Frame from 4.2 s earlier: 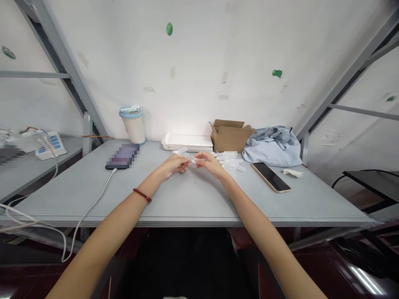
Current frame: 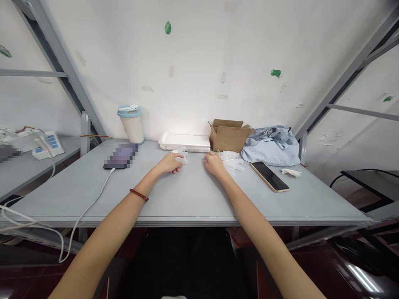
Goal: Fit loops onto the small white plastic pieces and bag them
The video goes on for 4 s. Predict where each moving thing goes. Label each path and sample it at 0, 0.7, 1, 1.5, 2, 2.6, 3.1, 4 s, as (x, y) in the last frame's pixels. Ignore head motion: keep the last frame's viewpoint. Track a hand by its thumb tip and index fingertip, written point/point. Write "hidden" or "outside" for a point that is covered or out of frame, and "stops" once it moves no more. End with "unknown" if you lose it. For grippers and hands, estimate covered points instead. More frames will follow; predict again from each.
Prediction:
small white plastic piece with loop: hidden (202, 154) (197, 156) (194, 158) (196, 156) (196, 155) (193, 157) (193, 157)
left hand: (183, 165)/(184, 159) (186, 164)/(186, 159) (188, 166)/(188, 161) (192, 163)/(189, 166) (193, 165)/(191, 167) (188, 160)/(185, 157) stops
right hand: (206, 161)/(205, 158) (206, 151)/(205, 150) (202, 153)/(202, 152) (198, 152)/(200, 154) (199, 150)/(202, 152) (200, 150)/(202, 152) (197, 152)/(200, 154) (196, 153)/(200, 154)

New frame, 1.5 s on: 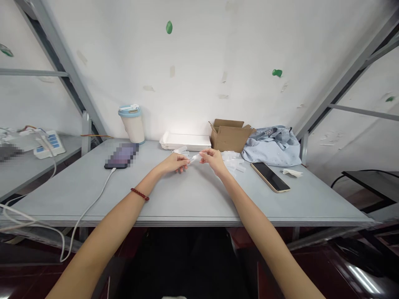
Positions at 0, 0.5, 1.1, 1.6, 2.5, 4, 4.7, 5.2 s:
left hand: (193, 163)/(189, 166) (194, 165)/(192, 167) (188, 159)/(186, 157) stops

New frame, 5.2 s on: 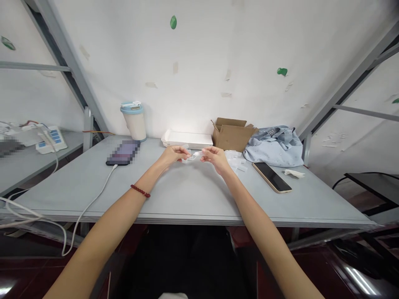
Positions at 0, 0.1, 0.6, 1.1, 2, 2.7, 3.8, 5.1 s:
small white plastic piece with loop: (196, 154) (196, 154) (196, 154) (196, 154) (193, 156) (194, 154) (193, 155) (179, 154)
left hand: (191, 156)/(187, 155) (191, 156)/(187, 154) (190, 156)/(186, 154) (189, 156)/(186, 154) (190, 158)/(185, 156) (192, 153)/(189, 157) (192, 154)/(187, 158) (175, 149)/(174, 151)
right hand: (202, 150)/(203, 151) (202, 150)/(203, 151) (202, 149)/(204, 151) (201, 150)/(203, 151) (196, 155)/(198, 155) (198, 153)/(200, 153) (197, 153)/(197, 152) (227, 154)/(223, 148)

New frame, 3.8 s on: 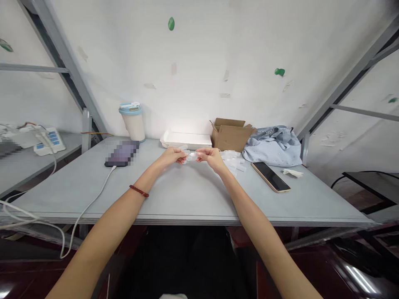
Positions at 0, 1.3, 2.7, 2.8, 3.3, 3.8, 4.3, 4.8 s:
small white plastic piece with loop: (191, 155) (177, 155) hidden hidden hidden hidden hidden hidden
small white plastic piece with loop: hidden (220, 153) (209, 149) (207, 151) (200, 154) stops
left hand: (190, 155)/(186, 159) (174, 150)/(173, 151) (185, 153)/(184, 156) (187, 154)/(186, 157) (195, 162)/(193, 165) (195, 159)/(192, 162) stops
right hand: (196, 153)/(196, 153) (226, 154)/(222, 149) (214, 145)/(215, 148) (211, 146)/(213, 148) (204, 149)/(206, 151) stops

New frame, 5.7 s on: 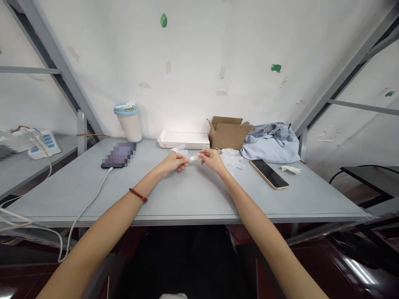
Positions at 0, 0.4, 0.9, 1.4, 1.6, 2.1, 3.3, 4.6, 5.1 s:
small white plastic piece with loop: (193, 158) (192, 159) (192, 159) (192, 160) (192, 161) (194, 157) (191, 160) (177, 153) hidden
left hand: (191, 161)/(189, 164) (191, 163)/(189, 165) (191, 163)/(189, 165) (193, 163)/(189, 166) (191, 164)/(190, 168) (191, 158)/(190, 162) (189, 162)/(186, 164) (172, 151)/(171, 146) (174, 153)/(174, 147)
right hand: (198, 154)/(198, 156) (198, 154)/(198, 157) (197, 155)/(198, 157) (197, 155)/(197, 158) (196, 156)/(196, 158) (196, 151)/(199, 155) (194, 157)/(197, 158) (222, 156)/(220, 152) (218, 157)/(217, 152)

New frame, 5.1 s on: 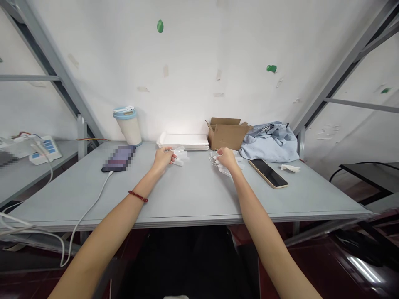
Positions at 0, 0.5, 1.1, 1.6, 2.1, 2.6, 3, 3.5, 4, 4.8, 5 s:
small white plastic piece with loop: (216, 156) (211, 153) (198, 154) (196, 155) (196, 155) (195, 157) (192, 160) (193, 160) (193, 160) (194, 156) (196, 154)
left hand: (174, 154)/(173, 149) (177, 155)/(178, 152) (195, 162)/(192, 165) (193, 159)/(192, 162) (193, 159)/(192, 162) (193, 161)/(191, 163) (193, 163)/(190, 166) (193, 164)/(190, 167) (192, 165)/(190, 167) (193, 164)/(190, 163) (191, 159)/(189, 161)
right hand: (217, 158)/(216, 153) (214, 153)/(213, 151) (201, 148)/(203, 152) (198, 150)/(200, 155) (198, 150)/(200, 155) (196, 153)/(199, 157) (194, 154)/(196, 160) (195, 154)/(195, 160) (195, 155)/(195, 161) (197, 151)/(200, 158) (199, 149)/(202, 157)

